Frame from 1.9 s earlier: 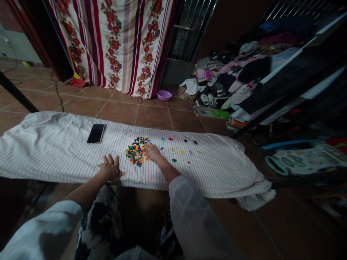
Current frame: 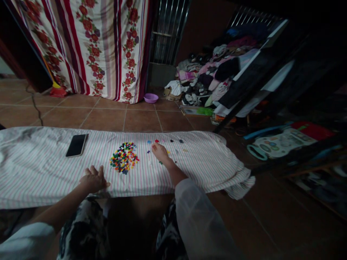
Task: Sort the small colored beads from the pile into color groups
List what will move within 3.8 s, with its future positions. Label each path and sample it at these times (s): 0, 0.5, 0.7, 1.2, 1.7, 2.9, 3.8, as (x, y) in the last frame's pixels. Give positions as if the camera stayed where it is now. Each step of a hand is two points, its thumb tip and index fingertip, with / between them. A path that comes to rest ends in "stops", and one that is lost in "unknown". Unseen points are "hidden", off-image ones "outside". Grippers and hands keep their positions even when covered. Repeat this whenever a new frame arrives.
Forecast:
small dark bead: (153, 145) (169, 141) (169, 140) (166, 138) (166, 138) (170, 140) (170, 140)
right hand: (153, 149)/(151, 148) (170, 144)/(168, 143) (169, 143)/(167, 142) (167, 140)/(165, 140) (167, 142)/(164, 141) (140, 168)/(136, 163) (142, 168)/(138, 162)

